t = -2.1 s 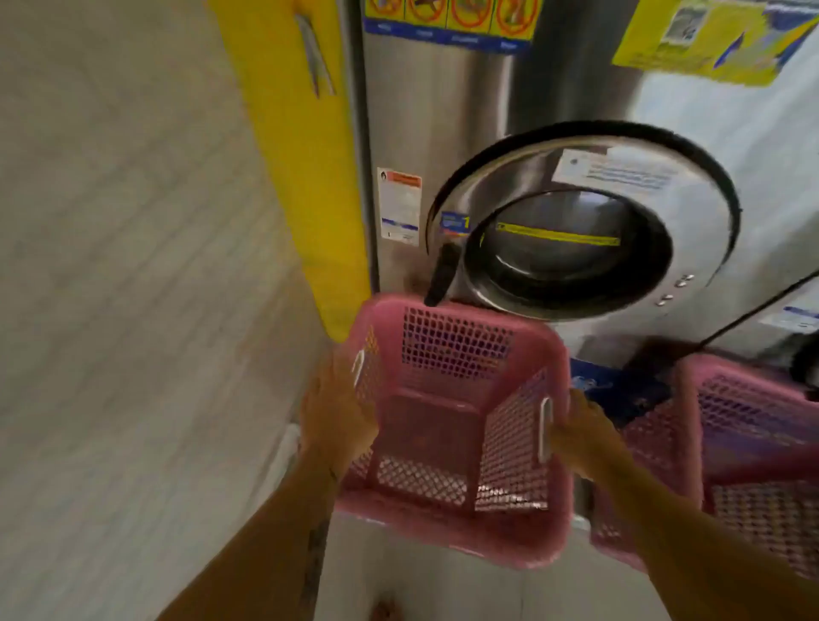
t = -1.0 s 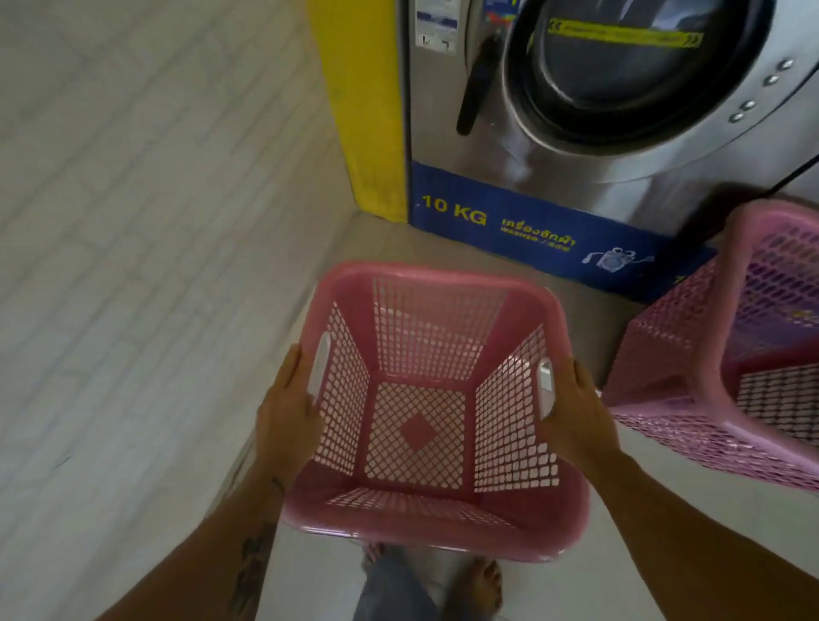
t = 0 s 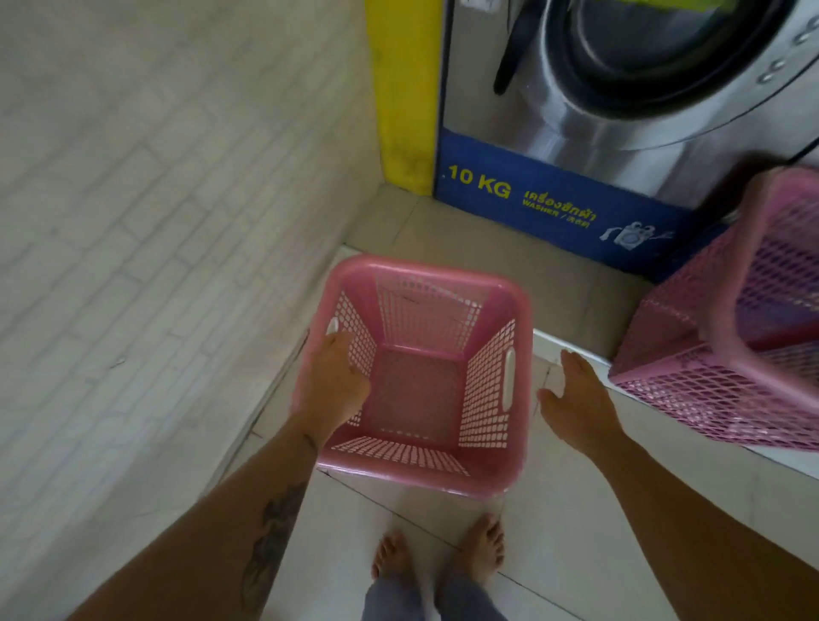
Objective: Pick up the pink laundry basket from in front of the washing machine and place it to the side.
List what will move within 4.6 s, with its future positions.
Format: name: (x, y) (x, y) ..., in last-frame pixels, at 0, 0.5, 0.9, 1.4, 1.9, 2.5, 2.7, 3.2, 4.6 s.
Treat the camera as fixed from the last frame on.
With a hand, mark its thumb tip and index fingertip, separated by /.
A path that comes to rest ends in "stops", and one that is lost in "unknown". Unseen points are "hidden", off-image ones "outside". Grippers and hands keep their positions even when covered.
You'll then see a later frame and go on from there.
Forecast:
pink laundry basket: (736, 320) (736, 320) (724, 326) (690, 363) (699, 393) (693, 488) (667, 480) (648, 456) (787, 466)
left hand: (358, 368)/(364, 331) (780, 280)/(787, 234) outside (816, 251)/outside (772, 271)/(790, 227) (702, 404)/(709, 366) (656, 404)/(663, 368) (622, 444)/(615, 393) outside
right hand: (546, 389)/(567, 355) outside outside outside outside outside outside outside outside

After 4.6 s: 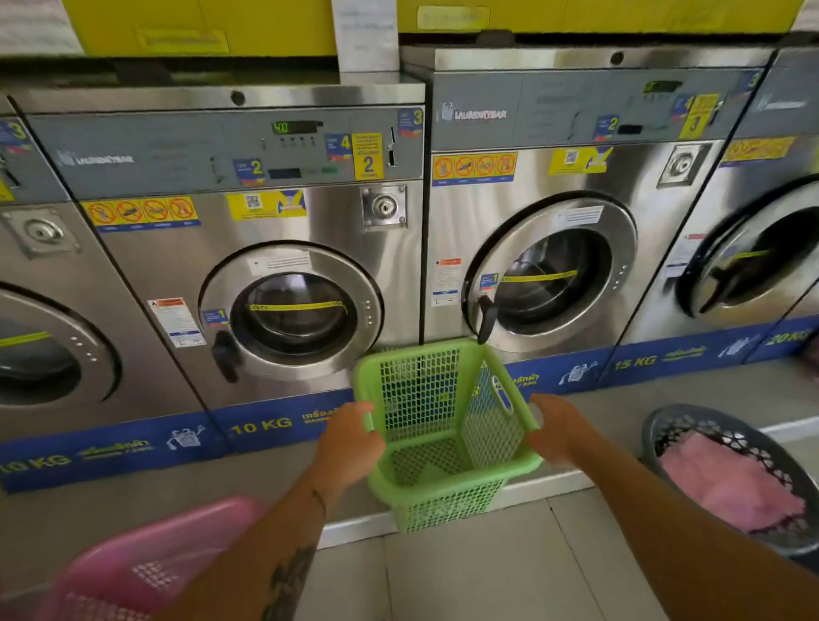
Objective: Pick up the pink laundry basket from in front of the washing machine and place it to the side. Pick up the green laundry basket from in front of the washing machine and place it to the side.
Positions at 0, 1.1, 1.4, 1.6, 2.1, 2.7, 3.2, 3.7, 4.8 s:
green laundry basket: (445, 433) (442, 455) (436, 495) (439, 535) (426, 561) (405, 558) (405, 558) (405, 558) hidden
left hand: (377, 432)/(375, 404) (376, 446)/(370, 399) (358, 490)/(348, 445) (344, 526)/(336, 478) (332, 587)/(320, 535) (338, 595)/(328, 574) outside outside outside
right hand: (532, 437)/(529, 407) (514, 420)/(503, 376) (509, 438)/(496, 395) (504, 475)/(493, 431) (490, 536)/(477, 485) (486, 548)/(476, 499) (345, 548)/(341, 498) outside outside

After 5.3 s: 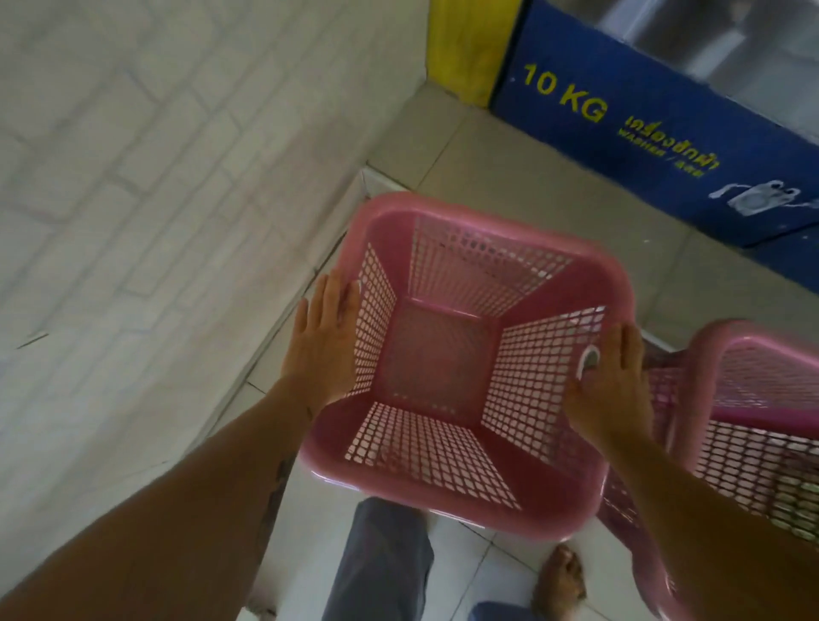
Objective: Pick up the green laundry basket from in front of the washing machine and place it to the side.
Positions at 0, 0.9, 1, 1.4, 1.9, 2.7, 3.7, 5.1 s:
pink laundry basket: (463, 365) outside outside outside hidden hidden hidden hidden
left hand: (353, 360)/(350, 283) outside unknown
right hand: (574, 384)/(613, 321) (781, 569)/(762, 404) outside unknown

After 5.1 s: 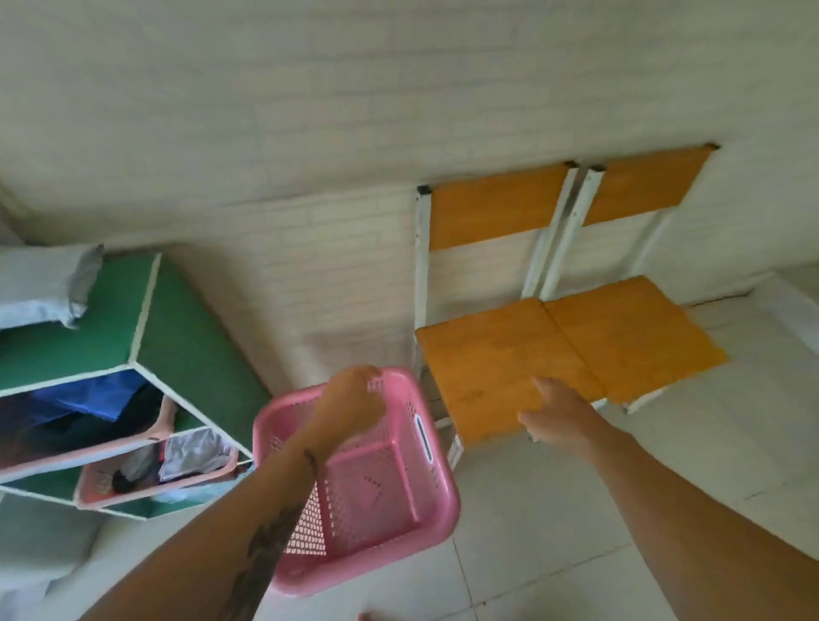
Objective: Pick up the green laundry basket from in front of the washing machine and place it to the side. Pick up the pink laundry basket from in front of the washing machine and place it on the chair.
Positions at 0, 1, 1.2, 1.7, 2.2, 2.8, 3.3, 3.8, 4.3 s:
left hand: (375, 394)/(389, 367) outside outside outside outside outside outside outside outside
right hand: (531, 409)/(543, 376) outside outside outside outside outside outside outside outside

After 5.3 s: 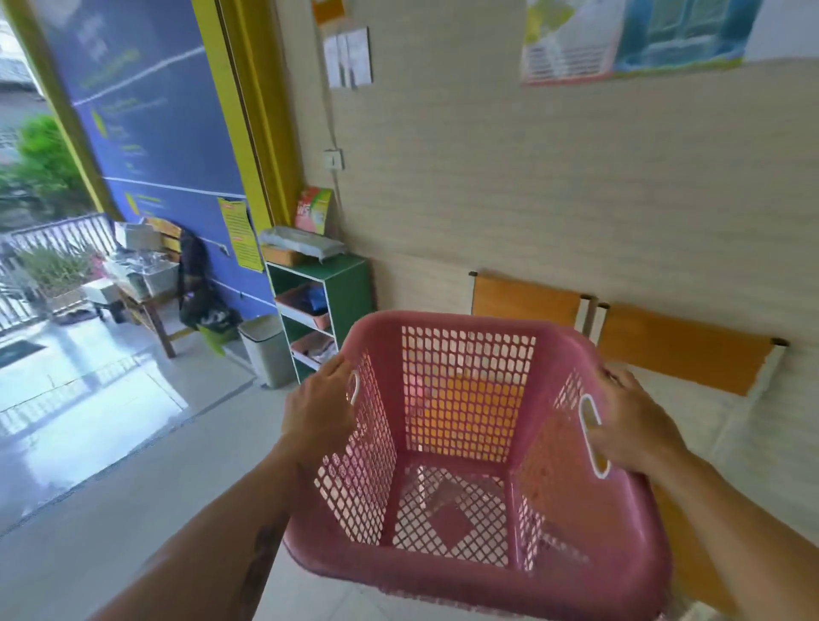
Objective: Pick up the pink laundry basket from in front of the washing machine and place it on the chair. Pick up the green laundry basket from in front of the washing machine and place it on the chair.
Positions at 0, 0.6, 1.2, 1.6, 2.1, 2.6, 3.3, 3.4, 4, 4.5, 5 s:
pink laundry basket: (473, 467) (366, 330) (344, 314) (348, 349) (357, 391) stops
left hand: (349, 394)/(360, 356) (301, 279)/(298, 271) (302, 278)/(315, 264) (313, 322)/(329, 306) (321, 372)/(337, 362) (334, 336)/(347, 338) (470, 392)/(490, 400) (500, 422)/(515, 434) outside unknown
right hand: (590, 426)/(588, 365) (435, 310)/(438, 271) (401, 314)/(412, 286) (398, 350)/(413, 329) (393, 399)/(411, 384) (386, 363)/(406, 359) (487, 499)/(544, 509) (527, 581)/(605, 607) unknown

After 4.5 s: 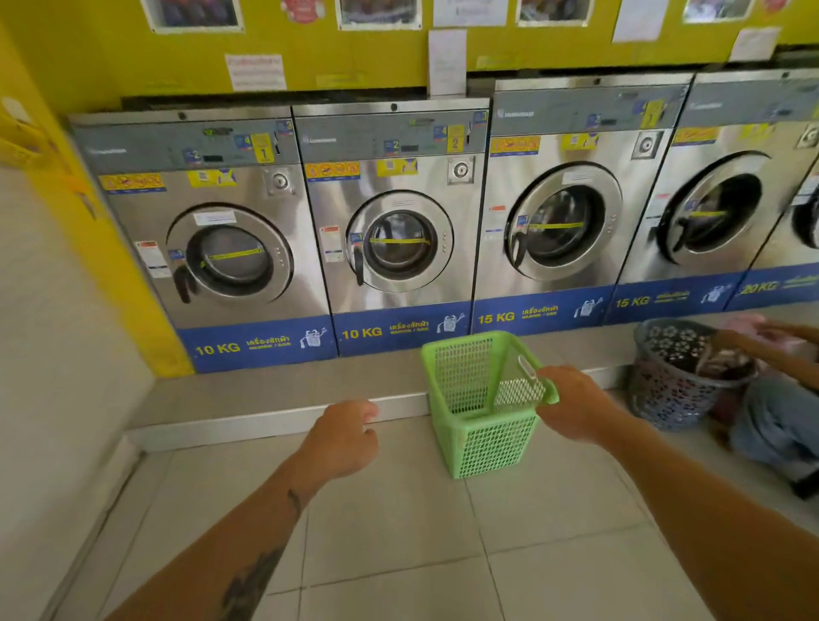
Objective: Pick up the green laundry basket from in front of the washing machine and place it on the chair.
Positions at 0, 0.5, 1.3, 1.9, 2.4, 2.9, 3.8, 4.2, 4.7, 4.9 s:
green laundry basket: (484, 401) (484, 401) (489, 411) (478, 396) (438, 371) (345, 514) hidden hidden hidden hidden
left hand: (372, 424)/(383, 405) (447, 344)/(438, 335) (451, 390)/(435, 368) (424, 364)/(411, 341) (399, 361)/(367, 334) outside unknown
right hand: (544, 407)/(540, 383) (552, 331)/(546, 319) (529, 369)/(520, 348) (521, 333)/(507, 313) (481, 296)/(458, 274) (387, 367)/(340, 341) unknown

